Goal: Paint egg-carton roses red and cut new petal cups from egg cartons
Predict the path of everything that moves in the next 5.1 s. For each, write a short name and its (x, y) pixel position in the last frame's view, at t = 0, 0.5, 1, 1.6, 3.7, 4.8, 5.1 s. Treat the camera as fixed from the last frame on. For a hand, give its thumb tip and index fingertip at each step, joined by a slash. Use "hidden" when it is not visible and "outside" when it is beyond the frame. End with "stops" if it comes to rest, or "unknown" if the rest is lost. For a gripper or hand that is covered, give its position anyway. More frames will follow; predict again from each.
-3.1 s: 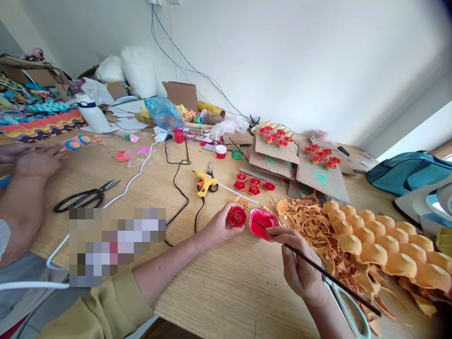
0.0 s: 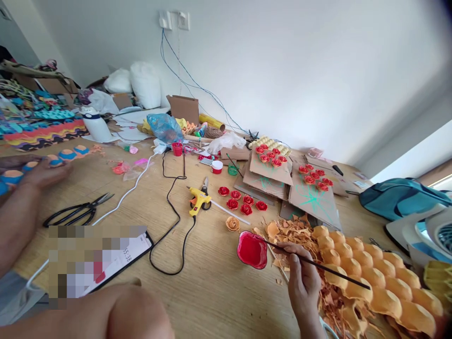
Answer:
long dark paintbrush: (307, 260) (308, 261) (315, 263) (327, 264) (292, 252) (290, 247) (284, 244)
right hand: (293, 254)/(285, 250) (292, 255)/(284, 252) (293, 254)/(289, 249) (301, 253)/(298, 249) (277, 257)/(274, 258) (274, 253)/(271, 258) (270, 251)/(267, 256)

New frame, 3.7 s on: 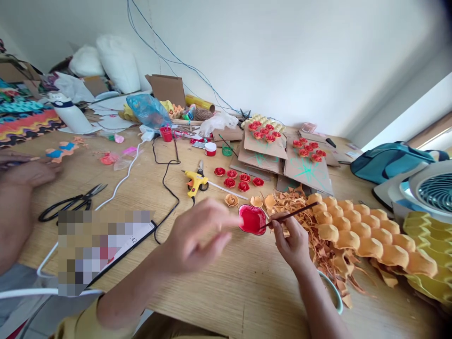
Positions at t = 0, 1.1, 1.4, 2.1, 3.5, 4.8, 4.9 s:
long dark paintbrush: (288, 216) (286, 212) (280, 210) (289, 209) (295, 254) (291, 259) (287, 261)
orange egg-carton rose: (231, 200) (230, 199) (228, 201) (231, 207) (241, 220) (239, 217) (239, 217)
right hand: (274, 222)/(271, 223) (271, 218)/(269, 224) (268, 217)/(265, 223) (277, 214)/(274, 216) (264, 237)/(257, 233) (265, 243)/(258, 238) (265, 245)/(256, 240)

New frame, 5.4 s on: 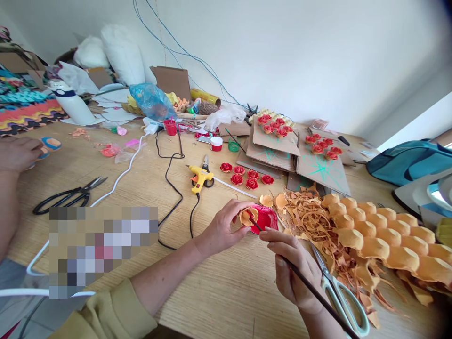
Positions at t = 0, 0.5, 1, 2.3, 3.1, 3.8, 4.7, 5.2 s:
long dark paintbrush: (300, 276) (325, 266) (298, 225) (297, 278) (298, 272) (326, 252) (341, 252) (309, 271)
orange egg-carton rose: (249, 217) (246, 214) (243, 210) (245, 220) (243, 215) (241, 207) (242, 209) (246, 213)
left hand: (250, 226)/(256, 206) (247, 222)/(253, 204) (243, 220)/(248, 202) (250, 227)/(253, 211) (250, 224)/(249, 208) (247, 218)/(245, 199) (251, 220)/(246, 202) (250, 224)/(250, 206)
right hand: (277, 259)/(267, 251) (284, 245)/(275, 242) (278, 229)/(273, 230) (268, 251)/(260, 244) (275, 258)/(267, 251) (288, 235)/(279, 229) (294, 235)/(287, 231) (279, 248)/(271, 243)

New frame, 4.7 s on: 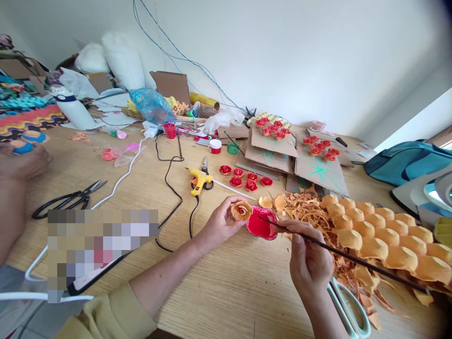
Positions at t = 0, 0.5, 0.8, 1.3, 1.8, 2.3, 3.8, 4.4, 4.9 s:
long dark paintbrush: (339, 252) (308, 272) (304, 273) (311, 274) (304, 273) (308, 239) (301, 276) (295, 277) (297, 276)
right hand: (292, 236)/(285, 232) (278, 249)/(270, 244) (276, 253)/(266, 247) (280, 251)/(272, 248) (277, 251)/(268, 247) (279, 236)/(271, 233) (275, 257)/(266, 250) (271, 255)/(261, 248) (271, 255)/(263, 246)

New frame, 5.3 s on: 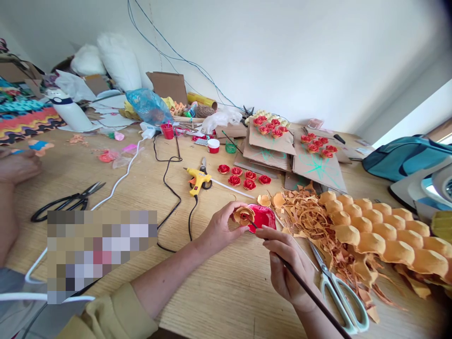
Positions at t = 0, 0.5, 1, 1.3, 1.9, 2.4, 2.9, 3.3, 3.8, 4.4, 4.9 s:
long dark paintbrush: (295, 275) (303, 280) (308, 239) (293, 228) (333, 260) (305, 272) (301, 272) (299, 272) (297, 275) (287, 276) (288, 275)
orange egg-carton rose: (243, 216) (243, 216) (237, 206) (238, 207) (240, 213) stops
left hand: (248, 227)/(248, 210) (245, 224)/(249, 207) (245, 216)/(239, 199) (241, 218)/(242, 198) (247, 222)/(244, 205) (251, 228)/(244, 210) (249, 225)/(244, 204) (251, 227)/(245, 208) (252, 228)/(247, 209) (251, 228)/(246, 209) (252, 227)/(246, 205)
right hand: (270, 256)/(262, 249) (272, 256)/(262, 253) (278, 232)/(271, 225) (273, 230)/(266, 230) (286, 240)/(281, 236) (272, 248)/(266, 243) (270, 250)/(265, 245) (268, 248)/(266, 244) (268, 254)/(265, 247) (262, 245)/(258, 243) (264, 249)/(261, 248)

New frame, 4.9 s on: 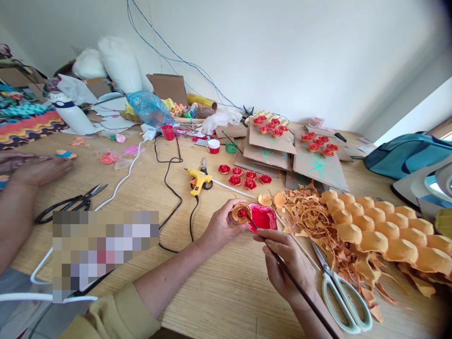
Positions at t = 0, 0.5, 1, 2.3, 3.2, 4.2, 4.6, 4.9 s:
long dark paintbrush: (290, 274) (309, 272) (306, 267) (324, 263) (299, 228) (317, 274) (324, 265) (319, 256)
left hand: (253, 226)/(247, 204) (255, 227)/(249, 204) (253, 228)/(248, 205) (252, 228)/(252, 207) (245, 223)/(248, 201) (246, 223)/(250, 206) (250, 224)/(254, 207) (252, 228)/(257, 210)
right hand: (265, 248)/(262, 247) (271, 244)/(273, 245) (266, 239)/(265, 242) (278, 237)/(281, 240) (274, 228)/(272, 232) (280, 249)/(269, 242) (283, 245)/(272, 241) (282, 242)/(270, 240)

